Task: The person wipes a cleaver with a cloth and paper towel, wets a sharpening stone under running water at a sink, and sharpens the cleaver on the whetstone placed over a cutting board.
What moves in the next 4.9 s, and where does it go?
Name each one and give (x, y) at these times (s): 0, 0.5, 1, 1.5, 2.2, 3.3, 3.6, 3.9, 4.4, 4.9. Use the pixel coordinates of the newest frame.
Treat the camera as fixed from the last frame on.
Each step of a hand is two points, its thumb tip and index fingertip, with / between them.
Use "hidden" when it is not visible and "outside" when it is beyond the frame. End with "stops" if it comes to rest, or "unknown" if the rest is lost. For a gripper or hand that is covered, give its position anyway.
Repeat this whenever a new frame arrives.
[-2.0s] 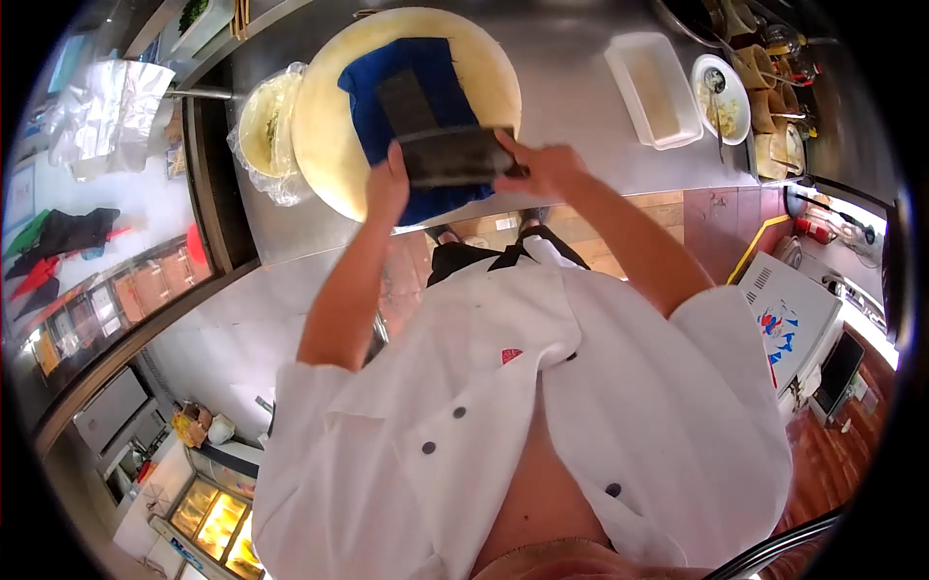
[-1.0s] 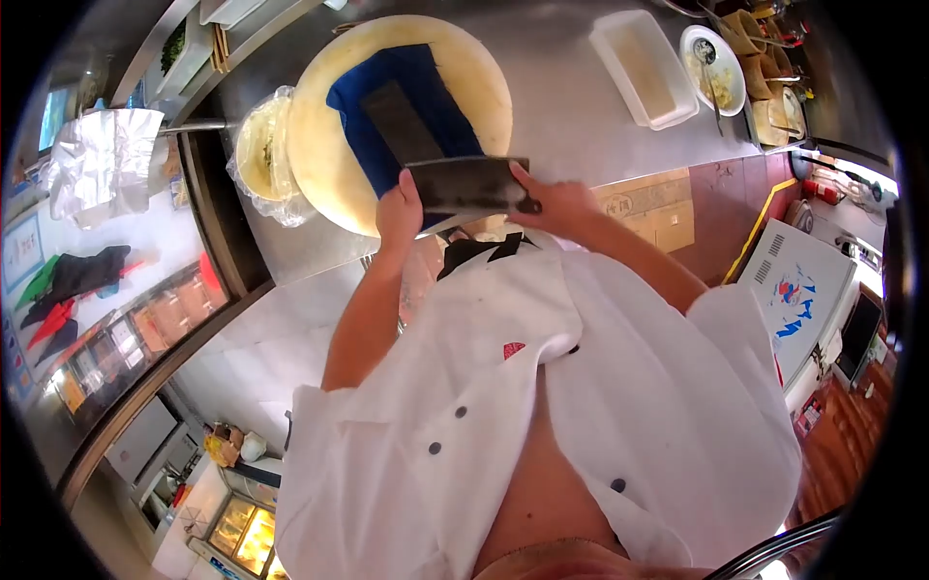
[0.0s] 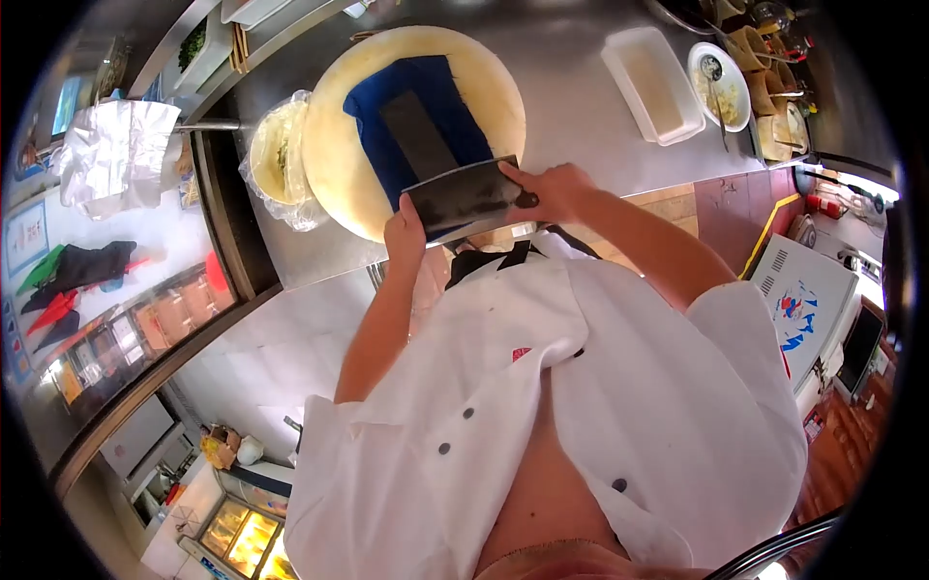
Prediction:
steel cleaver with wooden handle: (467, 197) (453, 205) (435, 209) (424, 212) (387, 154) (405, 150) (439, 182) (447, 165) (459, 159) (470, 169)
left hand: (400, 185)/(411, 200) (385, 206)/(392, 207) (376, 221)/(391, 227) (370, 229)/(386, 239) (338, 182)/(362, 205) (355, 172)/(376, 190) (382, 190)/(396, 204) (392, 168)/(403, 184) (398, 153)/(407, 178) (404, 154)/(411, 180)
right hand: (510, 212)/(501, 160) (498, 217)/(478, 166) (479, 215)/(455, 164) (468, 215)/(439, 168) (433, 167)/(409, 121) (451, 170)/(435, 118) (489, 200)/(474, 145) (498, 184)/(488, 128) (507, 185)/(501, 132) (513, 200)/(511, 147)

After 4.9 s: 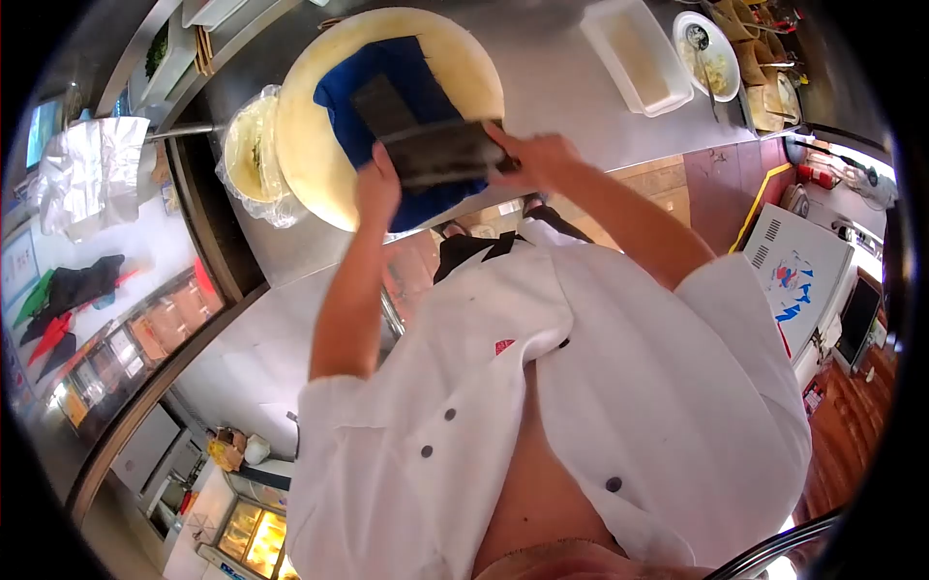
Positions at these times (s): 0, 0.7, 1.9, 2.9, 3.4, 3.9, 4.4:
steel cleaver with wooden handle: (447, 151) (449, 153) (391, 123) (368, 145) (360, 150) stops
left hand: (377, 141)/(388, 167) (384, 148)/(392, 167) (337, 151)/(359, 169) (319, 176)/(346, 193) (316, 183)/(343, 199) (313, 181)/(337, 196) (312, 178)/(337, 190)
right hand: (494, 180)/(489, 126) (500, 180)/(493, 127) (448, 141)/(419, 89) (422, 158)/(390, 109) (410, 156)/(377, 111) stops

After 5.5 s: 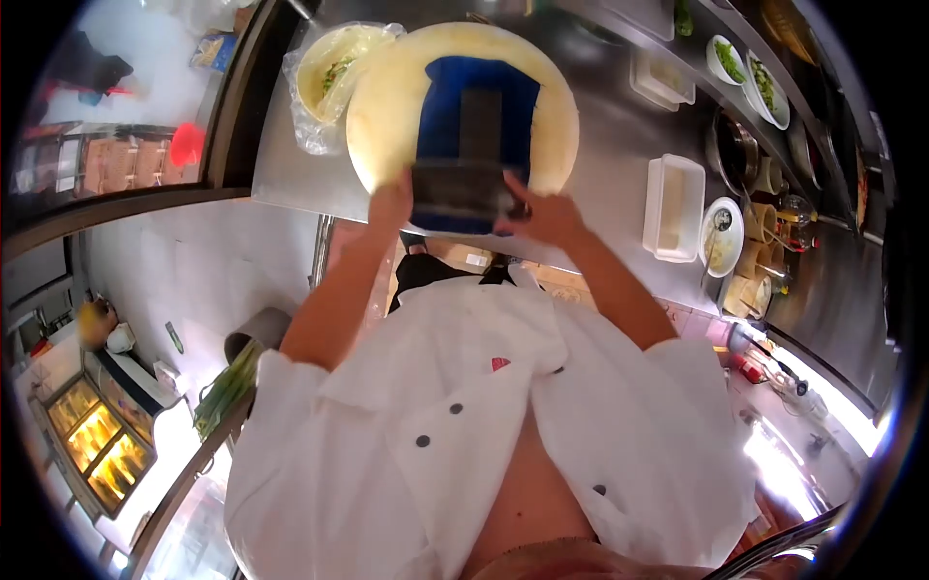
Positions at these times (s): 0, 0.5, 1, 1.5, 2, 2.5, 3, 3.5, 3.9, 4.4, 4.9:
steel cleaver with wooden handle: (463, 190) (487, 205) (500, 204) (508, 215) (508, 214) (497, 211) (469, 204) (449, 210) (441, 202) (437, 200) (452, 187)
left hand: (407, 166)/(405, 174) (432, 161)/(425, 185) (453, 160)/(441, 182) (464, 166)/(448, 188) (465, 163)/(442, 186) (448, 176)/(434, 198) (410, 179)/(407, 191) (389, 194)/(391, 211) (381, 183)/(381, 205) (379, 179)/(378, 204) (392, 164)/(389, 190)
right hand: (500, 225)/(508, 171) (519, 240)/(532, 190) (528, 246)/(545, 198) (533, 258)/(551, 211) (531, 258)/(552, 212) (537, 248)/(542, 198) (513, 234)/(512, 178) (496, 240)/(492, 181) (488, 232)/(484, 173) (484, 229)/(483, 174) (490, 221)/(495, 167)

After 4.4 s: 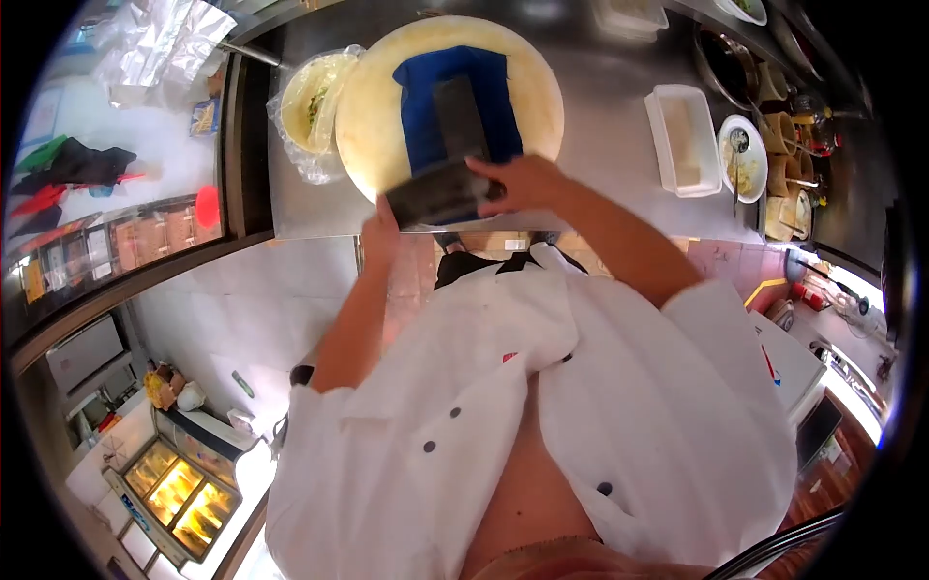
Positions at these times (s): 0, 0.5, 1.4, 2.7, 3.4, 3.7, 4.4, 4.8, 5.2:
steel cleaver with wooden handle: (437, 194) (447, 178) (485, 141) (474, 131) (449, 170) (429, 143) (442, 199) (421, 70) (590, 33)
left hand: (379, 190)/(388, 213) (386, 173)/(394, 197) (429, 119)/(429, 148) (414, 121)/(417, 149) (392, 167)/(396, 190) (376, 153)/(387, 179) (384, 200)/(391, 219) (318, 90)/(353, 105) (517, 200)/(495, 137)
right hand: (485, 210)/(472, 157) (488, 201)/(481, 147) (523, 181)/(533, 132) (517, 171)/(521, 119) (496, 190)/(482, 137) (480, 166)/(464, 116) (488, 215)/(472, 161) (475, 109)/(473, 74) (559, 98)/(552, 101)

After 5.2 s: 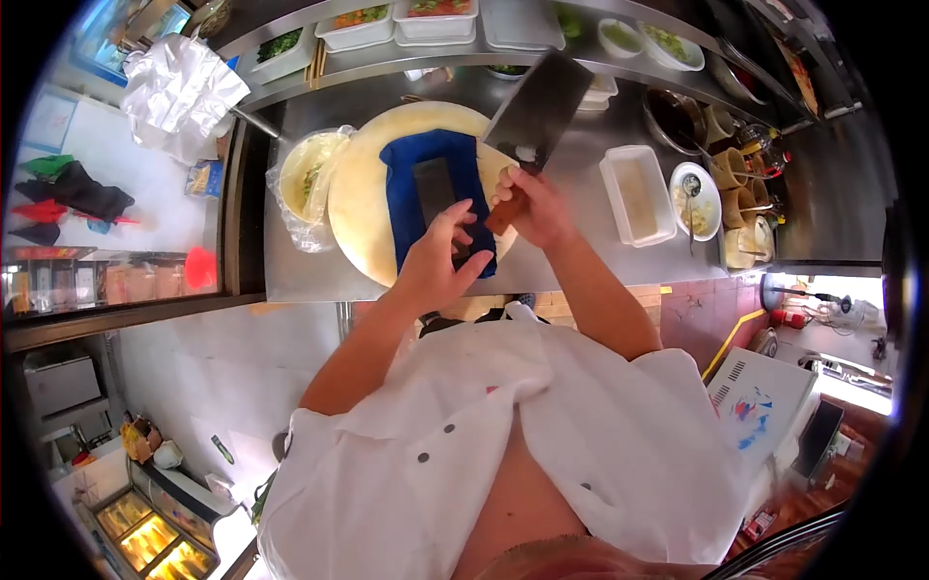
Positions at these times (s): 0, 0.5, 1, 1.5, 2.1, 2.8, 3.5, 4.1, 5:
steel cleaver with wooden handle: (537, 113) (467, 178) (420, 241) (422, 245) (414, 220) (421, 275) (418, 257) (411, 241) (418, 285)
left hand: (483, 255)/(464, 204) (448, 260)/(428, 203) (396, 292)/(380, 245) (407, 297)/(389, 255) (401, 270)/(382, 231) (406, 314)/(387, 275) (404, 298)/(385, 258) (401, 288)/(381, 247) (406, 312)/(384, 272)
right hand: (514, 170)/(509, 173) (436, 243)/(428, 232) (454, 256)/(454, 224) (439, 270)/(437, 230) (431, 243)/(428, 205) (441, 286)/(433, 252) (436, 271)/(430, 237) (433, 256)/(425, 222) (441, 294)/(432, 261)

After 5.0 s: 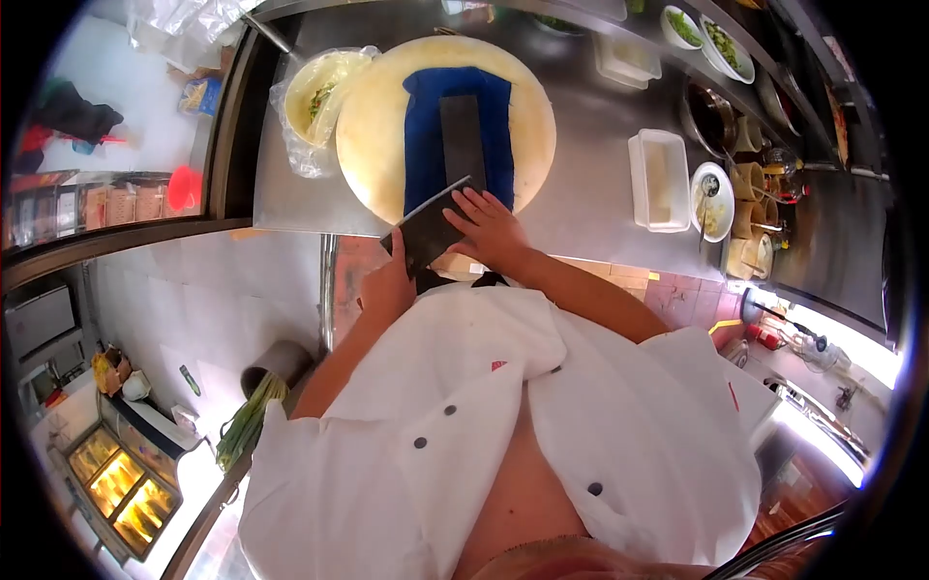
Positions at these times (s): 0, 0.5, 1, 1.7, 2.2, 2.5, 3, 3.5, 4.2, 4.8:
steel cleaver with wooden handle: (430, 228) (430, 227) (434, 210) (437, 199) (439, 218) (442, 149) (446, 144) (451, 151) (455, 139) (462, 147)
left hand: (410, 255)/(395, 209) (406, 255)/(393, 210) (409, 241)/(398, 198) (411, 247)/(399, 198) (412, 251)/(405, 206) (414, 188)/(412, 141) (417, 184)/(415, 137) (419, 192)/(419, 146) (424, 178)/(429, 131) (426, 181)/(434, 134)
right hand: (453, 241)/(448, 204) (452, 240)/(448, 205) (457, 225)/(455, 189) (458, 221)/(456, 184) (459, 232)/(459, 196) (463, 167)/(466, 134) (468, 165)/(470, 133) (471, 173)/(475, 141) (478, 160)/(483, 130) (491, 179)/(490, 142)

